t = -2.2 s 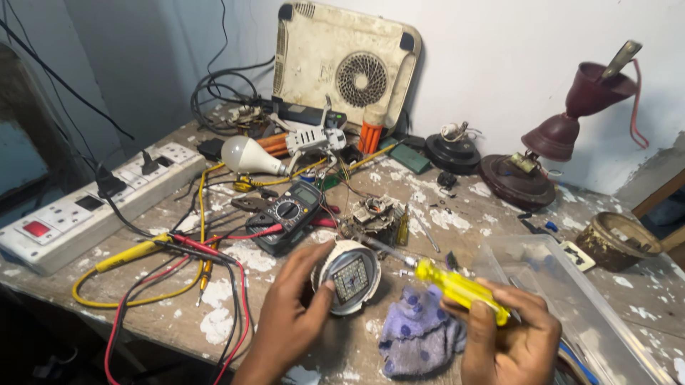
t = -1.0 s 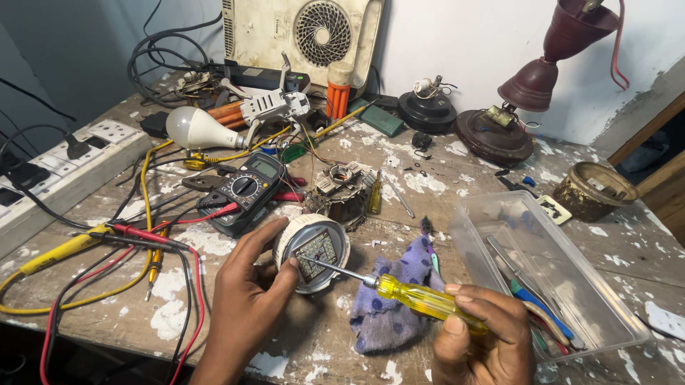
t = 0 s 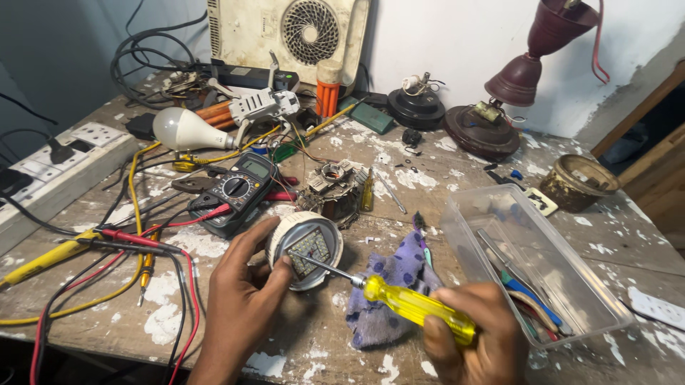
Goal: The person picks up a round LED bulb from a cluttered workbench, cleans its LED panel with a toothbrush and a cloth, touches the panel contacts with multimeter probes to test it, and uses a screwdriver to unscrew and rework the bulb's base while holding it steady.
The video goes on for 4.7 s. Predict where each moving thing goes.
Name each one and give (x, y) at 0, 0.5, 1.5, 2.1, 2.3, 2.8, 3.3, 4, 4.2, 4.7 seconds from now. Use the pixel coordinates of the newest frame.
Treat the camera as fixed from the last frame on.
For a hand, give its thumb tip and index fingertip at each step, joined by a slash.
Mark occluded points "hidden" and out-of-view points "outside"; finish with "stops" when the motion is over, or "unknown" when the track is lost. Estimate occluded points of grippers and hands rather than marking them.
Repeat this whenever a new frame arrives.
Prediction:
round LED bulb with exposed panel: (306, 250) (299, 250) (296, 251) (299, 249) (303, 250) (306, 254) (304, 251) (288, 245) (294, 244) (309, 238)
large yellow-handled screwdriver: (398, 299) (361, 314) (366, 287) (371, 290) (376, 291) (382, 296) (381, 279) (365, 269) (379, 256) (410, 223)
left hand: (285, 260)/(278, 221) (277, 259)/(268, 218) (276, 267)/(267, 221) (282, 266)/(271, 220) (288, 268)/(274, 223) (293, 275)/(277, 228) (291, 271)/(274, 224) (277, 260)/(256, 217) (283, 259)/(263, 217) (299, 246)/(279, 219)
right hand: (428, 314)/(454, 284) (363, 313)/(356, 345) (370, 312)/(381, 304) (375, 318)/(373, 273) (377, 297)/(367, 296) (398, 325)/(384, 278) (405, 308)/(355, 264) (367, 282)/(357, 255) (375, 269)/(375, 240) (409, 229)/(410, 189)

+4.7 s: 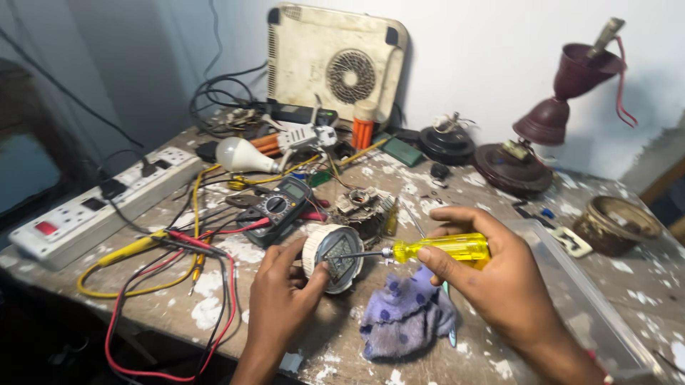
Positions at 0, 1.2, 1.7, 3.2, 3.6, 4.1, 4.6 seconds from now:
round LED bulb with exposed panel: (334, 259) (422, 257) (411, 219) (402, 221) (388, 227) (412, 218) (425, 218)
large yellow-handled screwdriver: (428, 250) (552, 313) (601, 353) (460, 254) (440, 260) (484, 251) (497, 244)
left hand: (324, 265)/(309, 239) (415, 256)/(394, 227) (401, 215)/(383, 199) (388, 222)/(373, 198) (374, 222)/(359, 200) (394, 213)/(388, 196) (411, 211)/(401, 194)
right hand: (426, 256)/(430, 218) (535, 324)/(562, 327) (590, 365)/(626, 370) (443, 251)/(466, 242) (422, 244)/(446, 240) (469, 248)/(495, 242) (488, 247)/(510, 235)

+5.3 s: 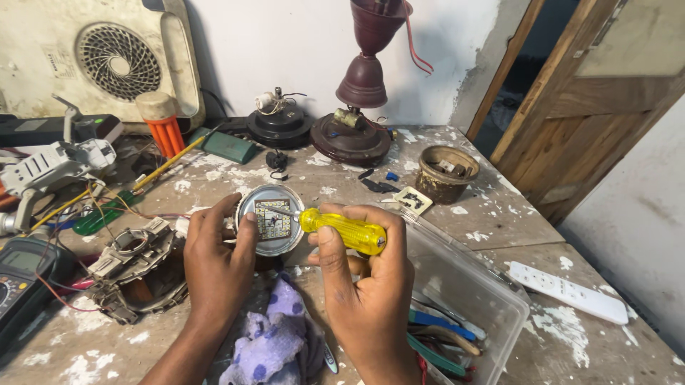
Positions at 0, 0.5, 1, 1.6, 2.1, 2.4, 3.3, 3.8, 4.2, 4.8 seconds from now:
round LED bulb with exposed panel: (270, 219) (276, 224) (276, 223) (280, 225) (283, 226) (282, 226) (284, 225) (280, 227) (276, 228) (273, 228)
large yellow-handled screwdriver: (337, 229) (347, 229) (347, 238) (353, 266) (410, 281) (440, 284) (411, 284) (351, 258) (352, 264) (348, 265)
clear plastic tool box: (444, 299) (444, 299) (444, 299) (444, 299) (418, 283) (448, 294) (487, 339) (486, 312) stops
left hand: (250, 219)/(238, 198) (261, 224)/(244, 199) (260, 223)/(242, 207) (260, 224)/(254, 190) (263, 227)/(259, 193) (263, 226)/(258, 193) (265, 225)/(260, 192) (267, 229)/(257, 195) (262, 231)/(254, 198) (261, 231)/(253, 198)
right hand: (325, 234)/(346, 214) (331, 226)/(347, 219) (335, 233)/(352, 230) (353, 282)/(358, 239) (413, 326)/(407, 276) (437, 325)/(436, 276) (410, 300)/(426, 266) (345, 267)/(359, 249) (346, 276)/(358, 257) (340, 278)/(353, 258)

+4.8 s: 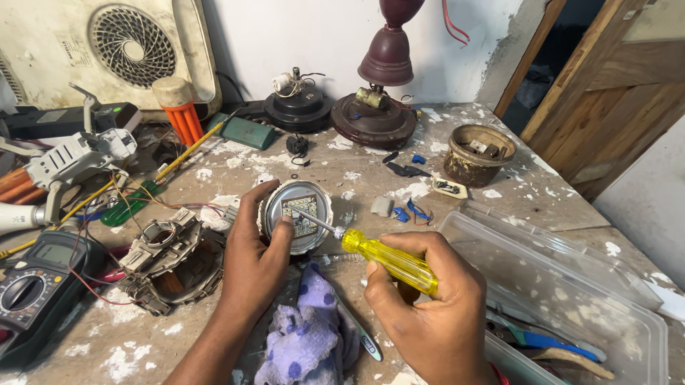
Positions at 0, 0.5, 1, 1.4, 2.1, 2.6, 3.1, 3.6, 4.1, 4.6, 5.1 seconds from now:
round LED bulb with exposed panel: (296, 216) (297, 216) (306, 214) (306, 213) (301, 214) (305, 214) (323, 212) (339, 204) stops
large yellow-handled screwdriver: (379, 255) (379, 253) (370, 222) (376, 217) (383, 225) (379, 232) (391, 239) (402, 222) (366, 232) (389, 225) (432, 189)
left hand: (285, 219)/(275, 185) (286, 220)/(276, 185) (296, 216)/(286, 183) (296, 214)/(287, 183) (291, 217)/(283, 183) (293, 217)/(283, 183) (313, 213)/(290, 181) (335, 211)/(303, 174) (327, 211)/(301, 177) stops
right hand: (370, 268)/(383, 247) (370, 265)/(383, 245) (368, 222)/(378, 194) (381, 228)/(388, 180) (377, 230)/(394, 185) (384, 237)/(388, 200) (404, 227)/(404, 230) (424, 228)/(416, 199) (424, 249)/(370, 209) (415, 218)/(409, 226) (442, 197)/(449, 182)

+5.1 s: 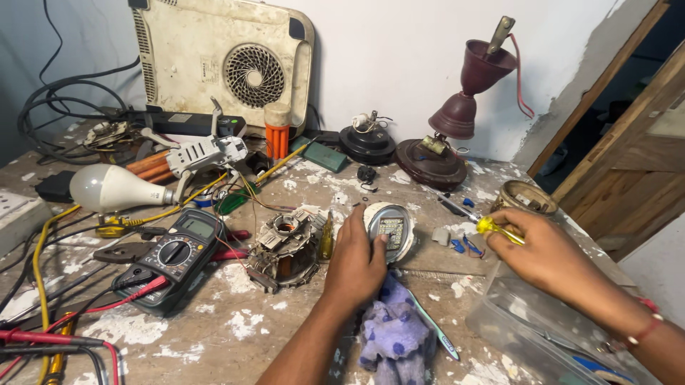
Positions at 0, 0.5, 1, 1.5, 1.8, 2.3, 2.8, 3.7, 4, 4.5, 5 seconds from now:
round LED bulb with exposed panel: (390, 232) (394, 232) (394, 233) (396, 243) (399, 244) (382, 238) (347, 230) (369, 233) (374, 235) stops
large yellow-handled screwdriver: (492, 228) (449, 227) (438, 253) (438, 253) (438, 253) (438, 253) (438, 253) hidden hidden hidden hidden
small amber tester screwdriver: (326, 237) (326, 237) (326, 237) (326, 237) (332, 225) (421, 175) (421, 221) (434, 244) stops
left hand: (381, 236)/(360, 203) (387, 238)/(363, 204) (387, 238)/(363, 206) (388, 245)/(365, 215) (392, 246)/(370, 220) (375, 240)/(353, 209) (351, 242)/(331, 208) (363, 239)/(341, 209) (366, 237)/(347, 211) stops
right hand: (485, 239)/(490, 228) (451, 237)/(467, 230) (427, 218)/(446, 213) (337, 219)/(349, 217) (328, 204)/(341, 203) (436, 133)/(426, 139) (372, 229)/(375, 216) (396, 245)/(395, 232) (399, 244)/(397, 230) stops

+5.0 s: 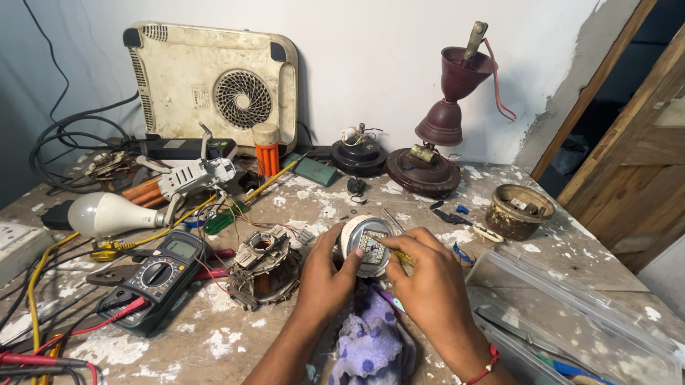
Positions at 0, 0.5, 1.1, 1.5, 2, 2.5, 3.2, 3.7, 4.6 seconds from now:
small amber tester screwdriver: (398, 255) (402, 252) (402, 243) stops
right hand: (391, 258)/(386, 242) (391, 252)/(385, 233) (398, 237)/(409, 215) (392, 242)/(405, 216) (391, 250)/(398, 228) (396, 249)/(401, 237) (405, 246)/(409, 237) (404, 245)/(408, 237) (392, 247)/(395, 238)

